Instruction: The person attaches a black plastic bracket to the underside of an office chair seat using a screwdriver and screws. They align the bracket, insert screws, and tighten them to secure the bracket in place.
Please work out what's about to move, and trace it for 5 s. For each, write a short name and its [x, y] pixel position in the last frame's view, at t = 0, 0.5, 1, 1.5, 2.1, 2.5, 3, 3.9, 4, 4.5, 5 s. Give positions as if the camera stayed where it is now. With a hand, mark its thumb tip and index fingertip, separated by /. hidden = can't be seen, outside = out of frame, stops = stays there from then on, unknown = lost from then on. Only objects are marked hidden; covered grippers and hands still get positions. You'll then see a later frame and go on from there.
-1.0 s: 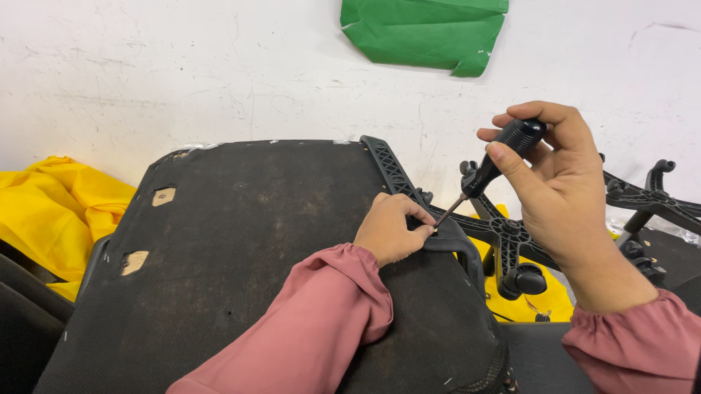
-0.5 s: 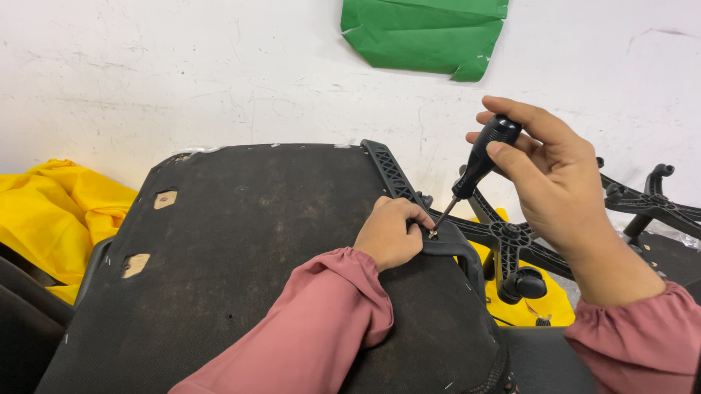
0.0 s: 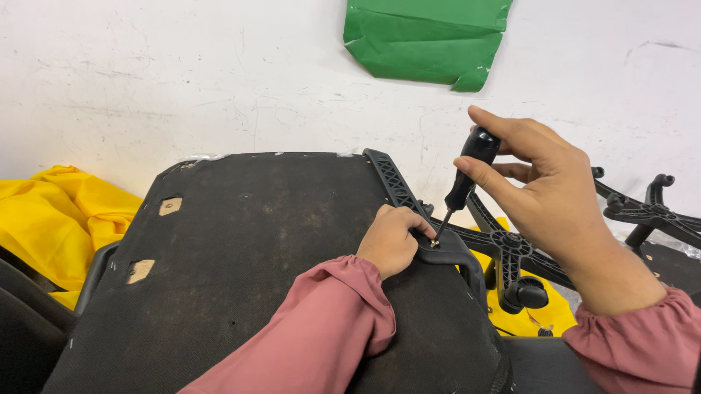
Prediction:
left hand: [407, 238]/[432, 236] [413, 243]/[432, 240] [449, 250]/[430, 244] [446, 246]/[431, 247] [439, 246]/[431, 244] [446, 239]/[433, 236] [455, 232]/[441, 233] [463, 218]/[443, 217] [458, 215]/[445, 218] [448, 217]/[455, 215] [407, 225]/[421, 226]
right hand: [469, 165]/[474, 114] [496, 157]/[498, 118] [484, 156]/[478, 123] [482, 148]/[469, 127] [484, 146]/[472, 118] [470, 143]/[464, 116] [490, 132]/[465, 113] [468, 148]/[463, 116] [470, 148]/[462, 116] [469, 155]/[462, 121] [475, 157]/[479, 119]

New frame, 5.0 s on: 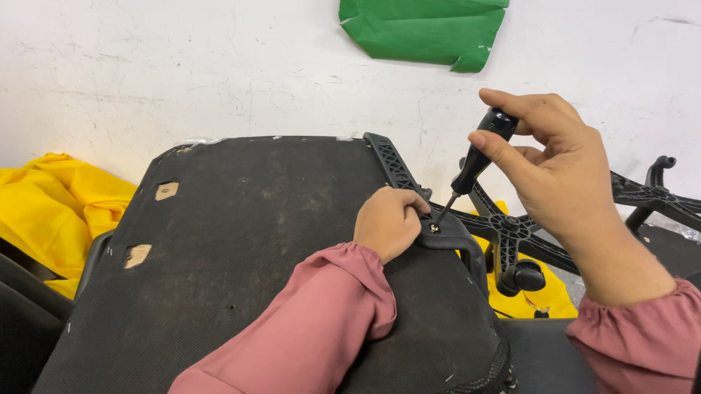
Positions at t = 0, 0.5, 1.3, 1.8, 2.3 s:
left hand: [409, 211]/[423, 212] [439, 224]/[435, 221] [449, 217]/[438, 221] [453, 223]/[440, 220] [454, 227]/[437, 220]
right hand: [482, 140]/[486, 99] [496, 137]/[482, 105] [501, 127]/[496, 97] [504, 131]/[494, 104] [495, 130]/[495, 94]

